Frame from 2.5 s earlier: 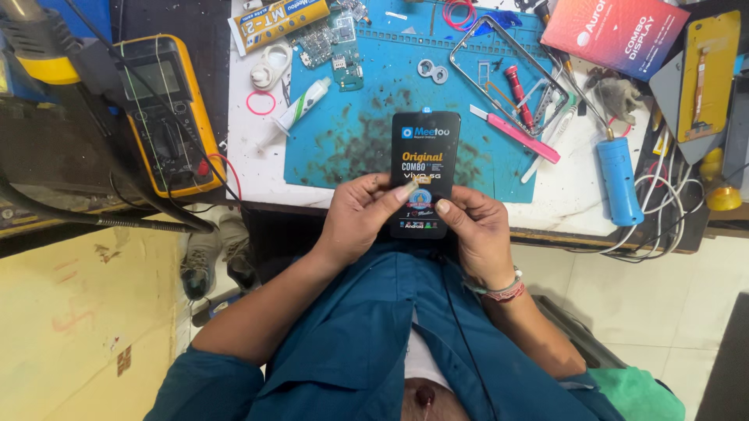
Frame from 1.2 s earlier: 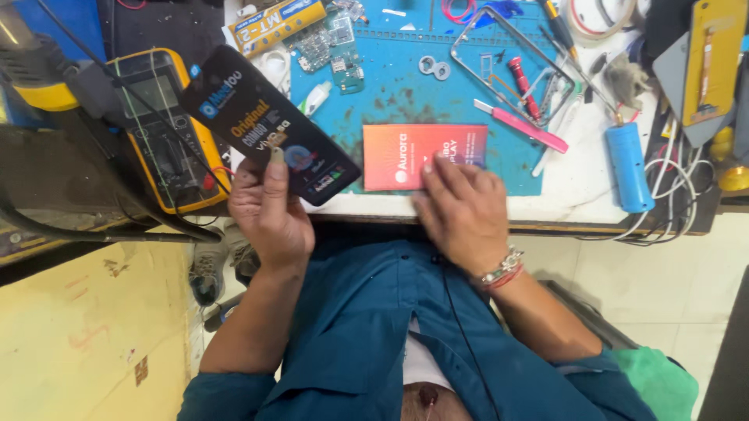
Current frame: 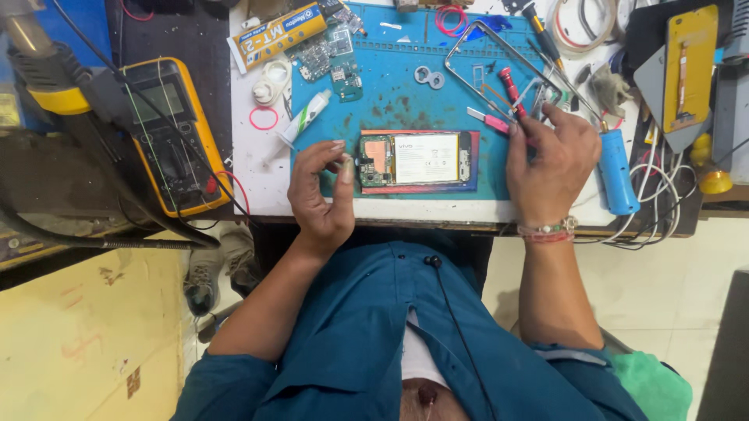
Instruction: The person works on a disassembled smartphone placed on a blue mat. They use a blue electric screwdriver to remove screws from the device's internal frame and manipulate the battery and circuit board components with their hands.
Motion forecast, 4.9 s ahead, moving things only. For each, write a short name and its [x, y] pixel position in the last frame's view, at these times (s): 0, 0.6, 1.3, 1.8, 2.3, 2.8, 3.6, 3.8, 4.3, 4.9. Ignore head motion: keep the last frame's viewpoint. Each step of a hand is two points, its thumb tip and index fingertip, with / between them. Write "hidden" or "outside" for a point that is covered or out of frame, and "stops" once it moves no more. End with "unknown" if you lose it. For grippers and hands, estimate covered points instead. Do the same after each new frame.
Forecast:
silver phone frame: [509, 80] [466, 105] [430, 153] [419, 158] [418, 158] [415, 159] [414, 160] [414, 160] [415, 163] [401, 163]
left hand: [345, 169]/[338, 151] [444, 213]/[405, 123] [368, 187]/[396, 130] [381, 200]/[380, 123] [383, 194]/[379, 125] [388, 193]/[379, 167] [379, 192]/[377, 183] [379, 197]/[377, 189] stops
right hand: [515, 130]/[525, 121] [471, 179]/[459, 179] [465, 167]/[457, 158] [459, 173]/[475, 149] [416, 167]/[467, 99] [407, 170]/[455, 103] [405, 168]/[449, 107] [405, 168]/[445, 107] [405, 170]/[435, 107] [407, 170]/[430, 111]

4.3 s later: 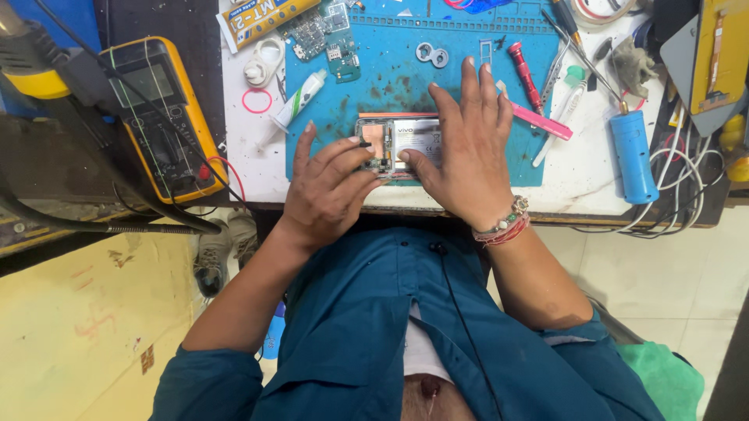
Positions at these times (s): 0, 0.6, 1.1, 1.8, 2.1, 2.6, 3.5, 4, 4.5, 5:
left hand: [377, 183]/[373, 175] [376, 187]/[369, 172] [394, 182]/[389, 157] [396, 202]/[392, 176] [401, 201]/[392, 173] [396, 195]/[392, 168] [381, 192]/[390, 164] stops
right hand: [403, 156]/[436, 87] [406, 156]/[431, 91] [406, 154]/[431, 91] [404, 160]/[429, 98] [403, 161]/[427, 97] [402, 161]/[428, 99] [404, 161]/[428, 104] [399, 161]/[427, 94] [400, 161]/[429, 99] [399, 160]/[431, 100]

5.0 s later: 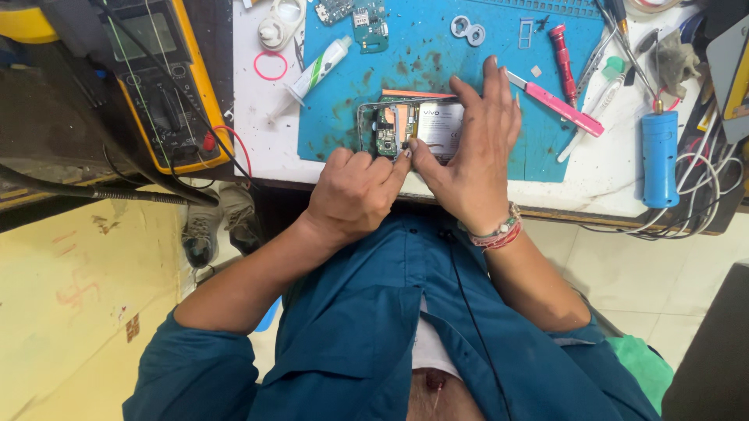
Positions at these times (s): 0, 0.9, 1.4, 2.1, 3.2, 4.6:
silver phone frame: [420, 130] [419, 131] [419, 131] [416, 130] [432, 128] [435, 134]
left hand: [394, 177]/[405, 152] [396, 179]/[406, 154] [396, 179]/[407, 153] [398, 177]/[405, 151] [361, 111]/[329, 52] [352, 116]/[334, 78]
right hand: [414, 143]/[458, 80] [420, 143]/[465, 86] [418, 144]/[467, 86] [412, 142]/[461, 85] [431, 170]/[457, 94] outside

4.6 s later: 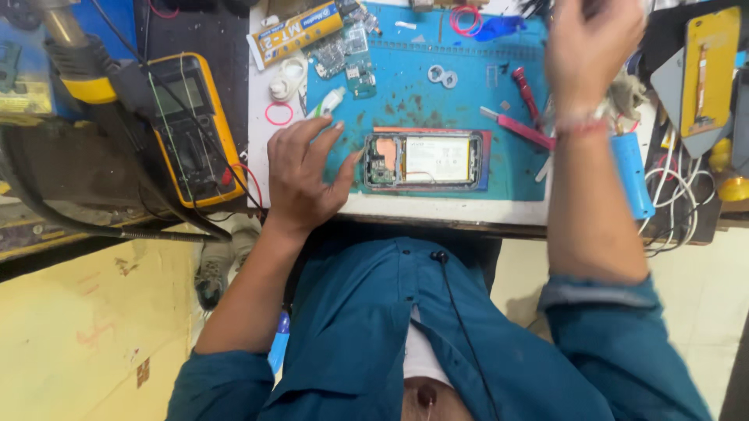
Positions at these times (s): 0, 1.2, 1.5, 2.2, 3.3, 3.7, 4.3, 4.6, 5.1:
disassembled smartphone: [423, 159] [423, 159] [424, 158] [429, 154] [427, 153] [430, 155] [429, 153] [438, 151] [450, 171]
silver phone frame: [423, 160] [423, 160] [424, 159] [433, 154] [427, 153] [430, 155] [429, 153] [438, 151] [450, 172]
black motherboard cover plate: hidden [330, 138] [330, 147] [391, 152] [393, 153] [395, 154] [394, 151] [402, 157] hidden
left hand: [353, 151]/[338, 121] [345, 174]/[302, 107] [342, 179]/[304, 118] [384, 188]/[379, 108] [388, 186]/[383, 115] [393, 186]/[393, 130] [393, 187]/[393, 130] [404, 189]/[399, 132] [411, 179]/[428, 168]
right hand: outside/[572, 16] [421, 191]/[431, 110] [434, 192]/[434, 127] [433, 192]/[448, 124] [448, 188]/[457, 121] [461, 189]/[469, 127] [458, 187]/[465, 127] [459, 182]/[484, 120] [479, 181]/[476, 163]

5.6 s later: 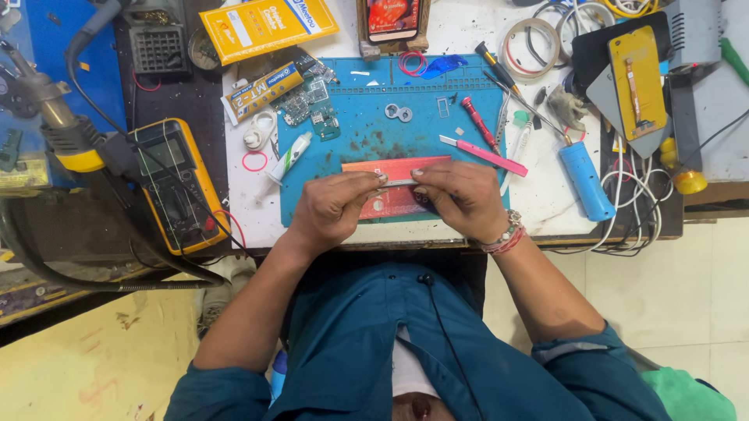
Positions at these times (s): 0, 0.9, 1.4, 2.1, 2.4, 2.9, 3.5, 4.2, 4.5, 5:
disassembled smartphone: [399, 184] [411, 194] [402, 186] [386, 178] [388, 176] [396, 173] [410, 188] [404, 206] [402, 184] [395, 180]
silver phone frame: [399, 184] [411, 194] [402, 186] [386, 178] [388, 176] [396, 173] [410, 186] [404, 206] [402, 184] [395, 180]
left hand: [368, 191]/[379, 179] [393, 209]/[400, 176] [384, 194]/[392, 178] [371, 190]/[373, 173] [368, 184]/[373, 174] [368, 183]/[371, 173] [397, 193]/[404, 175] [392, 213]/[402, 199] [395, 206]/[408, 179] [427, 219]/[419, 190]
right hand: [424, 187]/[420, 174] [429, 200]/[423, 181] [411, 188]/[417, 158] [411, 186]/[404, 173] [411, 180]/[404, 169] [435, 176]/[435, 163] [432, 194]/[439, 168] [419, 207]/[422, 188] [478, 180]/[515, 141] [565, 184]/[590, 165]

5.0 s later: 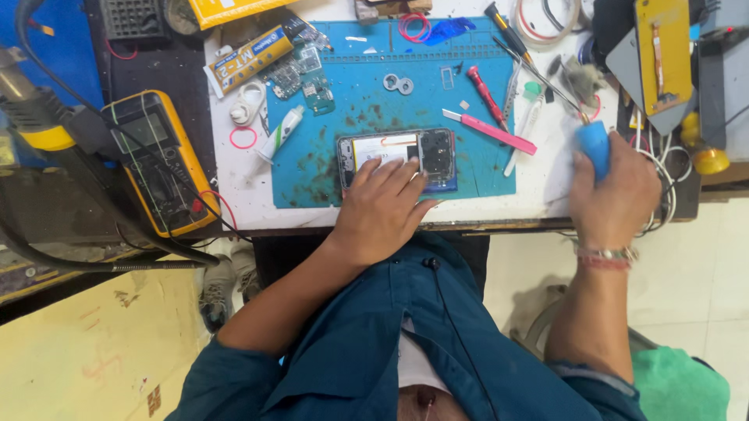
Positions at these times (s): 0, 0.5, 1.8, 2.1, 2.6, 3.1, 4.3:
disassembled smartphone: [396, 160] [386, 158] [378, 163] stops
silver phone frame: [396, 160] [386, 158] [378, 163] stops
black motherboard cover plate: [434, 153] [424, 150] [405, 143] stops
blue electric screwdriver: [597, 158] [528, 179] [493, 213] [482, 217] [484, 213] [479, 211] [471, 203]
left hand: [430, 204]/[422, 172] [409, 198]/[408, 169] [400, 198]/[368, 142] [410, 184]/[421, 152] stops
right hand: [582, 162]/[612, 142] [514, 195]/[533, 160] [475, 216]/[500, 193] [466, 219]/[491, 196] [469, 213]/[492, 192] [465, 213]/[486, 192] [456, 202]/[478, 183]

